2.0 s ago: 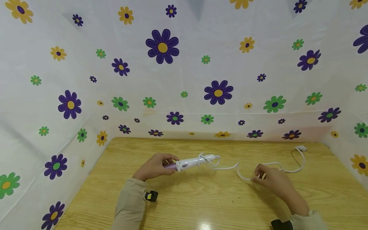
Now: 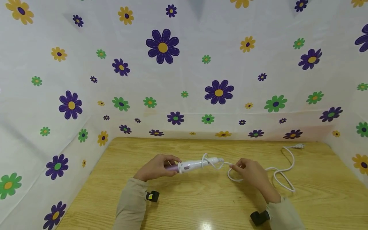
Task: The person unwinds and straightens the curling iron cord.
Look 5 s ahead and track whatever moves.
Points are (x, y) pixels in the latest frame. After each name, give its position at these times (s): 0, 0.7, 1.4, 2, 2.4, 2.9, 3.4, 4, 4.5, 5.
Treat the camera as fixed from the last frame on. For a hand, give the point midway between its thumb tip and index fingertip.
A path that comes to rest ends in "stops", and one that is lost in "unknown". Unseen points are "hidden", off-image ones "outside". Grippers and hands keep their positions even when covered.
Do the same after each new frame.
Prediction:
white and purple curling iron: (183, 167) (182, 168) (172, 162) (171, 173) (174, 185) (167, 177) (169, 180) (170, 181) stops
white power cord: (240, 179) (246, 182) (250, 187) (251, 185) (253, 176) (258, 171) (252, 176) stops
left hand: (181, 167) (179, 167) (171, 162) (169, 172) (171, 182) (164, 177) (167, 179) (170, 176) (182, 177) (182, 179)
right hand: (232, 166) (243, 174) (247, 178) (249, 172) (254, 164) (260, 166) (253, 176) (256, 177) (256, 179) (256, 180)

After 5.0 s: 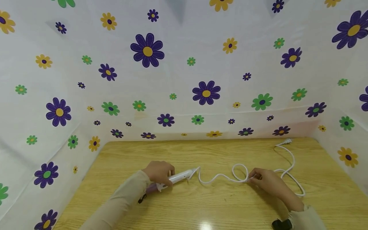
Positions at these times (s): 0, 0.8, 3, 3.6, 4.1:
white and purple curling iron: (164, 183) (157, 182) (154, 186) (152, 183) (152, 183)
white power cord: (244, 176) (246, 177) hidden (244, 164) (243, 158)
left hand: (174, 180) (163, 173) (162, 178) (159, 174) (159, 174)
right hand: (246, 178) (253, 175) unknown

